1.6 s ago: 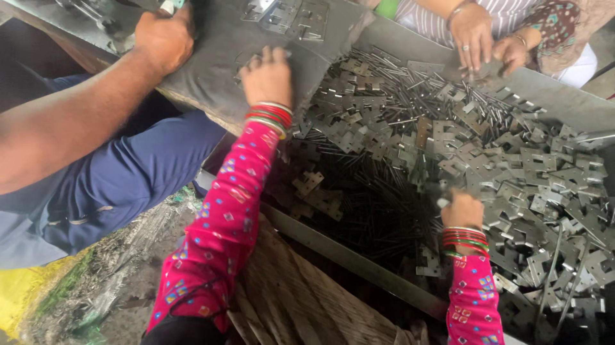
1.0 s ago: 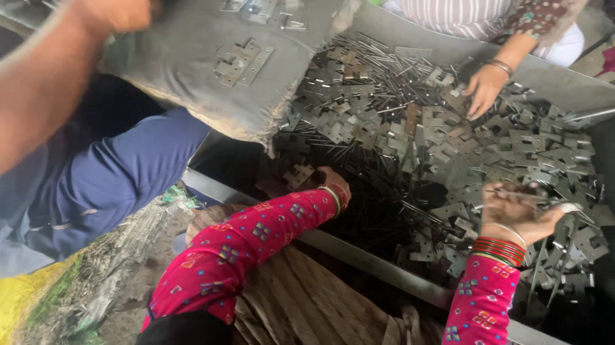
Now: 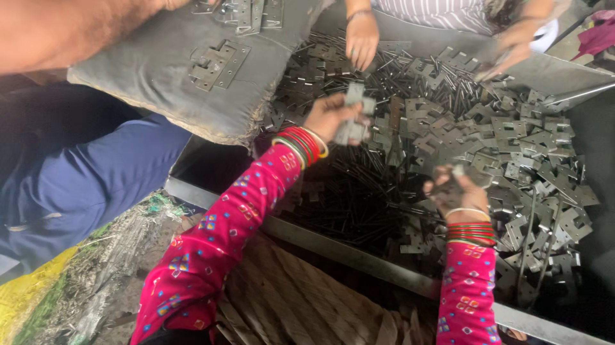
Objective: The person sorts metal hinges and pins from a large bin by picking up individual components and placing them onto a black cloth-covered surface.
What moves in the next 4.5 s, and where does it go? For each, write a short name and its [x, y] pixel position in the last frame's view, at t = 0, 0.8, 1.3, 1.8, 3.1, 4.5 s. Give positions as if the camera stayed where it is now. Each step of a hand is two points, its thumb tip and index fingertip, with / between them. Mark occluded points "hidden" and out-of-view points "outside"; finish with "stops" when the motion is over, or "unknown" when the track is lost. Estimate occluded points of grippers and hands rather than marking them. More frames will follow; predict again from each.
steel hinge: [354, 113] [225, 56] [210, 66] stops
steel hinge: hidden hidden hidden hidden [380, 155] [188, 66]
notched steel hinge leaf: hidden hidden [446, 178] [456, 193] [410, 177] hidden
left hand: [358, 101]/[362, 104] [212, 41]/[207, 31] [345, 160]/[338, 153] [307, 175]/[301, 173] [369, 156]/[370, 146] [320, 183]/[320, 180]
right hand: [460, 162]/[450, 165] [437, 202]/[455, 198] [468, 183]/[473, 183] [453, 186]/[447, 178] [414, 179]/[420, 178] [554, 205]/[517, 191]

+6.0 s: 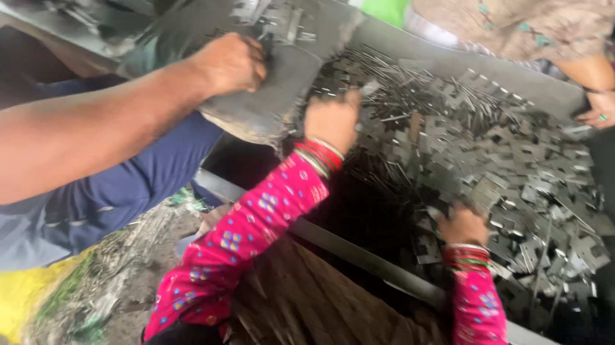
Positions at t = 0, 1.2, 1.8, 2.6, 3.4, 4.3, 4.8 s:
steel hinge: [359, 101] [263, 63] [258, 68] [258, 68] [258, 68] hidden hidden
steel hinge: hidden hidden hidden [379, 150] [341, 85] [267, 77] [232, 73]
notched steel hinge leaf: hidden hidden [482, 215] [478, 231] hidden hidden hidden
left hand: [346, 118]/[347, 101] [282, 70]/[274, 59] [321, 153]/[319, 148] [383, 135]/[386, 138] [348, 96]/[352, 80] [346, 221]/[350, 208] [334, 213]/[333, 211]
right hand: [434, 214]/[451, 202] [445, 219]/[462, 207] [474, 210]/[479, 209] [507, 208]/[489, 202] [431, 244]/[448, 228] [438, 245]/[452, 223] [463, 242]/[467, 227]

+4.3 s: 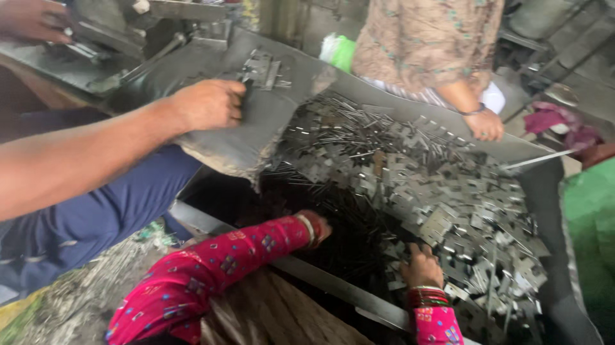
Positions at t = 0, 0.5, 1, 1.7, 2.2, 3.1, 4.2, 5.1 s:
steel hinge: [257, 109] [225, 104] [225, 104] [225, 104] [225, 104] [225, 104] hidden hidden
left hand: [318, 247]/[322, 235] [306, 241]/[305, 239] [301, 245]/[302, 237] [307, 253]/[308, 244] [307, 251]/[310, 244] [290, 219]/[288, 209] [346, 207]/[341, 201] [345, 183]/[349, 173]
right hand: [402, 265]/[412, 244] [422, 262]/[425, 248] [428, 246]/[438, 242] [448, 247]/[453, 249] [488, 260]/[499, 250] [359, 270]/[370, 259] [360, 265]/[356, 260] [419, 225]/[404, 221]

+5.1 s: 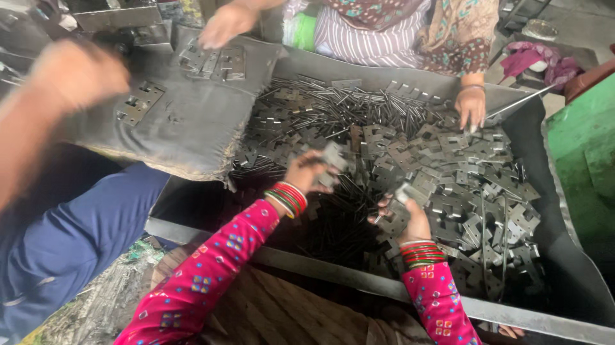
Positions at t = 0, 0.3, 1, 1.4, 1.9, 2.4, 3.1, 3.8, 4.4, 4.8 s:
steel hinge: [330, 163] [347, 185] [359, 205] [341, 167] [180, 110] [185, 114] stops
steel hinge: hidden hidden hidden hidden hidden hidden [329, 197] [345, 183] [351, 181] [200, 88]
notched steel hinge leaf: hidden hidden hidden hidden [448, 190] [465, 187] [408, 195] [363, 201] hidden hidden
left hand: [324, 166]/[326, 156] [345, 188]/[347, 179] [357, 214]/[355, 193] [333, 180]/[337, 163] [194, 104]/[192, 101] [313, 206]/[313, 206] [332, 188]/[331, 186] [342, 190]/[342, 175] [343, 181]/[350, 166] [199, 103]/[201, 93]
right hand: [403, 196]/[388, 195] [391, 202]/[382, 199] [372, 203]/[360, 205] [419, 207]/[420, 197] [443, 193]/[446, 194] [466, 209]/[459, 190] [352, 196]/[363, 193] [378, 187]/[362, 186] [418, 191]/[435, 187] [411, 192]/[426, 188]

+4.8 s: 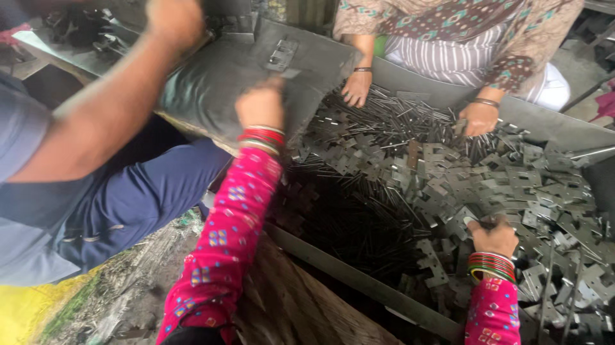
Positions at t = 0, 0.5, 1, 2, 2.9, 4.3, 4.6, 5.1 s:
steel hinge: [277, 84] [262, 106] stops
steel hinge: hidden hidden hidden [366, 141] [307, 93] [281, 104] stops
steel hinge: hidden hidden hidden hidden hidden hidden [370, 178] [393, 182]
notched steel hinge leaf: [480, 218] [481, 209] [484, 231] [467, 218] hidden hidden hidden hidden
notched steel hinge leaf: hidden hidden hidden hidden hidden [435, 203] [387, 204] [437, 223]
left hand: [273, 98]/[277, 89] [351, 148]/[348, 144] [327, 181]/[323, 180] [365, 140]/[366, 133] [310, 104]/[312, 93] [336, 180]/[334, 177] [376, 159]/[376, 158] [397, 178]/[396, 177]
right hand: [470, 223]/[489, 222] [501, 214]/[511, 214] [509, 213]/[487, 210] [481, 199]/[471, 201] [463, 232]/[482, 230] [424, 206]/[426, 200] [389, 211]/[393, 204] [453, 202]/[438, 201]

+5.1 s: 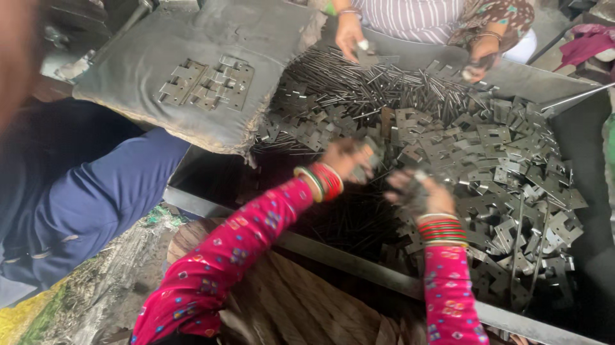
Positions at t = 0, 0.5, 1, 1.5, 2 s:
steel hinge: [365, 158] [375, 162] [267, 72] [305, 86] [224, 42]
notched steel hinge leaf: hidden hidden [419, 176] [457, 154] [431, 177]
left hand: [369, 154]/[368, 153] [365, 163]/[368, 149] [275, 84]/[276, 68] [303, 100]/[310, 79] [220, 49]/[217, 33]
right hand: [426, 173]/[412, 172] [409, 185]/[421, 169] [430, 177]/[434, 174] [473, 180]/[473, 169] [448, 177]/[443, 170]

